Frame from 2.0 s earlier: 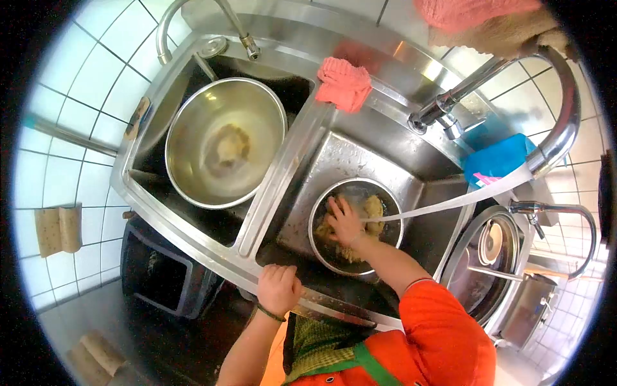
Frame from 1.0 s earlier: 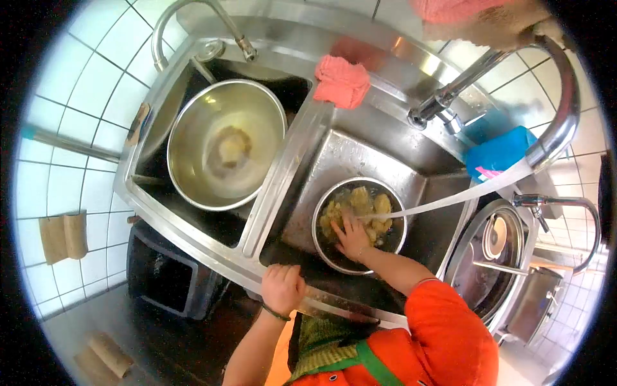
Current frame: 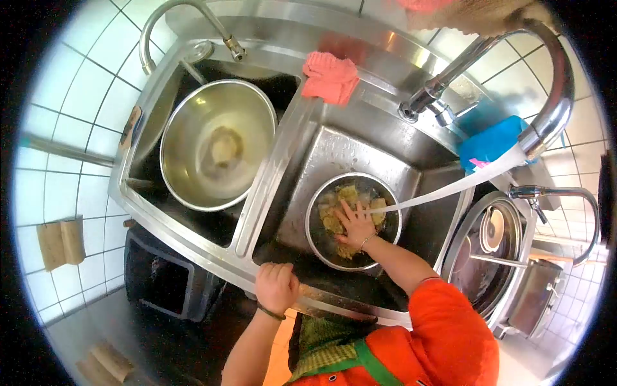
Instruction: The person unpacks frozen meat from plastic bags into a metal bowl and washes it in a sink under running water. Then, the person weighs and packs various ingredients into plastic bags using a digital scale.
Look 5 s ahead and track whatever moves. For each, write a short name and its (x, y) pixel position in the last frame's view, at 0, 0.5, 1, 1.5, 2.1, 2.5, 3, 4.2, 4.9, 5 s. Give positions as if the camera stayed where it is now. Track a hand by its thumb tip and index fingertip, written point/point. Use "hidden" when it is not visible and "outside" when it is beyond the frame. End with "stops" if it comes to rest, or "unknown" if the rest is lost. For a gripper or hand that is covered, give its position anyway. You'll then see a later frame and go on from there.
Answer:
pale meat pieces: (353, 218) (354, 213) (363, 229) (363, 229) (363, 229) (363, 229) (363, 229) (363, 229) hidden hidden
left hand: (292, 275)/(291, 268) (291, 275)/(292, 268) (291, 273)/(290, 268) (295, 274)/(292, 275) (293, 271)/(289, 270) (292, 271)/(290, 275) (291, 270)/(287, 272) (403, 327)/(409, 317) outside outside/(402, 385)
right hand: (338, 237)/(336, 210) (338, 246)/(335, 222) (432, 202)/(430, 197) (456, 109)/(467, 100) (462, 103)/(475, 105) (457, 100)/(458, 101) (443, 110)/(446, 101) (427, 366)/(435, 353) outside outside

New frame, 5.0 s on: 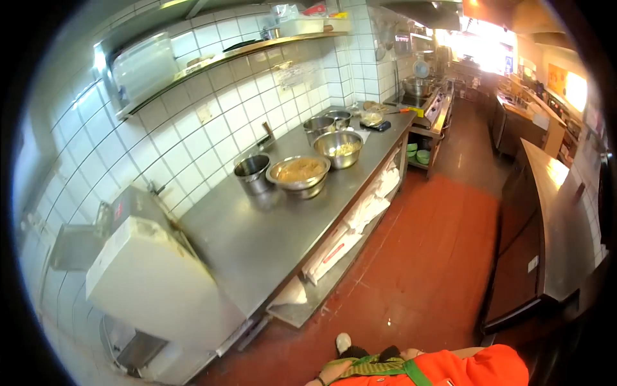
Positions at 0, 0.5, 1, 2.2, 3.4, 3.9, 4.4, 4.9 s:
handful of dark chopped greens: hidden hidden hidden hidden (337, 117) (334, 116) (367, 109) (368, 111)
left hand: (349, 369)/(350, 362) (369, 226)/(368, 219) (393, 157)/(390, 155) (386, 129)/(380, 127) (385, 136)/(380, 138) (384, 138)/(380, 140) (377, 109)/(370, 107) (372, 112)/(367, 113)
right hand: (397, 362)/(395, 355) (432, 267)/(431, 266) (425, 161)/(425, 160) (390, 113)/(387, 112) (340, 118)/(334, 117) (334, 117)/(332, 118) (370, 111)/(365, 111) (372, 111)/(369, 112)

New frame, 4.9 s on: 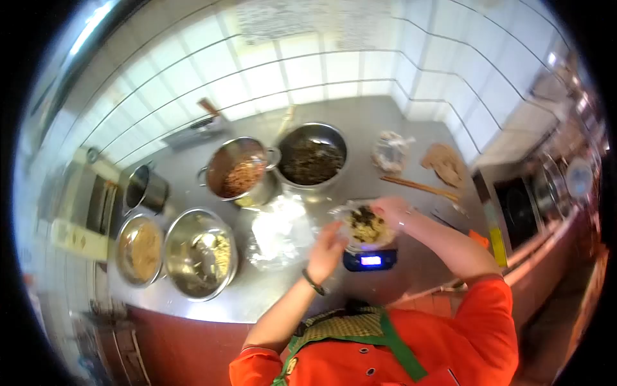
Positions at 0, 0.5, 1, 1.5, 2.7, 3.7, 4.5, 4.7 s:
clear plastic bag of mixed ingredients: (365, 225) (365, 225) (365, 225) (365, 225) (379, 218) hidden (369, 226) (368, 225)
left hand: (345, 241)/(342, 225) (303, 267)/(302, 248) (289, 273)/(290, 259) (341, 269)/(341, 251) (352, 223)/(352, 220) (352, 230)/(352, 213) (345, 234)/(338, 203) (348, 232)/(338, 204)
right hand: (381, 215)/(374, 209) (244, 180)/(237, 166) (247, 180)/(247, 179) (329, 194)/(326, 193) (358, 176)/(352, 170) (240, 168)/(240, 166) (367, 207)/(358, 208) (375, 207)/(367, 207)

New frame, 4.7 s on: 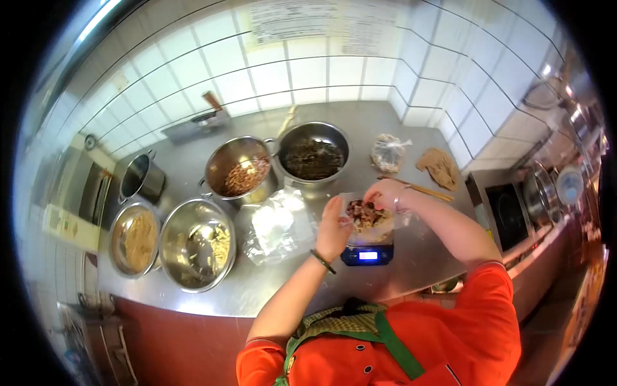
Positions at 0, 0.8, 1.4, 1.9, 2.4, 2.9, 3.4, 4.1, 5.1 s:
clear plastic bag of mixed ingredients: (368, 219) hidden hidden (347, 225) (371, 219) (374, 220) (362, 222) stops
handful of pale vegetable strips: hidden (217, 251) (218, 235) (299, 189) (366, 212) (370, 212) (370, 212) hidden hidden
left hand: (349, 225)/(340, 197) (196, 291)/(181, 294) (198, 287)/(185, 287) (292, 261)/(294, 246) (347, 222)/(342, 204) (348, 228)/(347, 207) (319, 254)/(314, 230) (138, 286)/(125, 279) (121, 270)/(120, 268)
right hand: (376, 202)/(368, 203) (217, 250)/(209, 247) (215, 244)/(212, 234) (294, 195)/(286, 186) (375, 207)/(365, 202) (380, 207)/(371, 197) (379, 200)/(378, 197) (207, 245)/(204, 242) (132, 232)/(130, 223)

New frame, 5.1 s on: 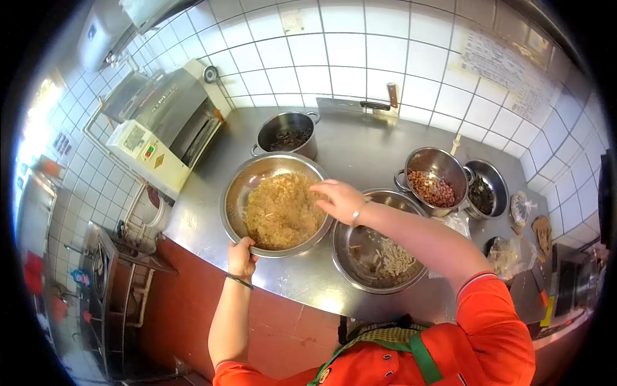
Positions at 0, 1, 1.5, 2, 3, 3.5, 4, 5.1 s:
steel colander of shredded yellow food: (278, 204) (496, 198) (499, 197) (480, 208) (323, 226) (279, 208) stops
handful of shredded yellow food: hidden (517, 200) (550, 221) (518, 253) hidden hidden hidden hidden
left hand: (251, 240)/(250, 236) (485, 229)/(477, 207) (492, 228)/(484, 210) (470, 240)/(463, 222) (309, 277)/(310, 280) (270, 240)/(266, 235) (390, 252)/(374, 237) (521, 255)/(522, 253)
right hand: (320, 204)/(314, 191) (525, 186)/(515, 187) (557, 211)/(550, 208) (525, 245)/(519, 247) (504, 242)/(504, 238) (509, 243)/(509, 240) (514, 238)/(513, 234) (511, 258)/(509, 252)

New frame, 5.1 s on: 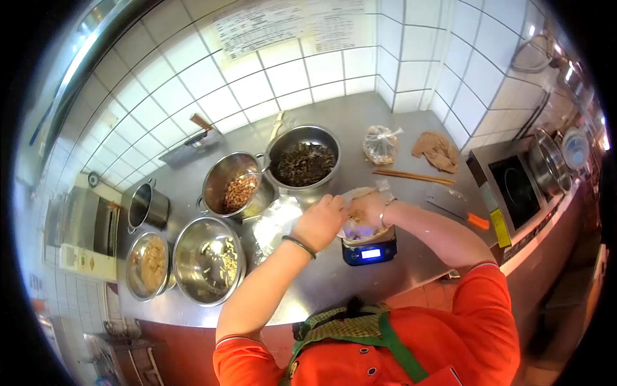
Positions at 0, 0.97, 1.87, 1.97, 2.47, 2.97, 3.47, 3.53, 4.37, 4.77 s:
clear plastic bag of mixed ingredients: (364, 214) (360, 214) (360, 214) (360, 214) (360, 214) (365, 209) (362, 255) (352, 266) (342, 291) (349, 290)
left hand: (338, 221)/(341, 216) (198, 326)/(191, 316) (136, 276)/(131, 266) (137, 275)/(128, 261) (335, 223)/(325, 201) (333, 194)/(336, 194) (335, 253)/(326, 233) (327, 264)/(324, 240) (310, 310)/(311, 309) (325, 301)/(326, 289)
right hand: (356, 219)/(353, 212) (133, 260)/(136, 255) (148, 282)/(143, 272) (149, 281)/(148, 272) (377, 185)/(389, 169) (383, 184)/(385, 185) (382, 230)/(384, 232) (373, 243)/(375, 245) (362, 288)/(361, 282) (326, 306)/(329, 290)

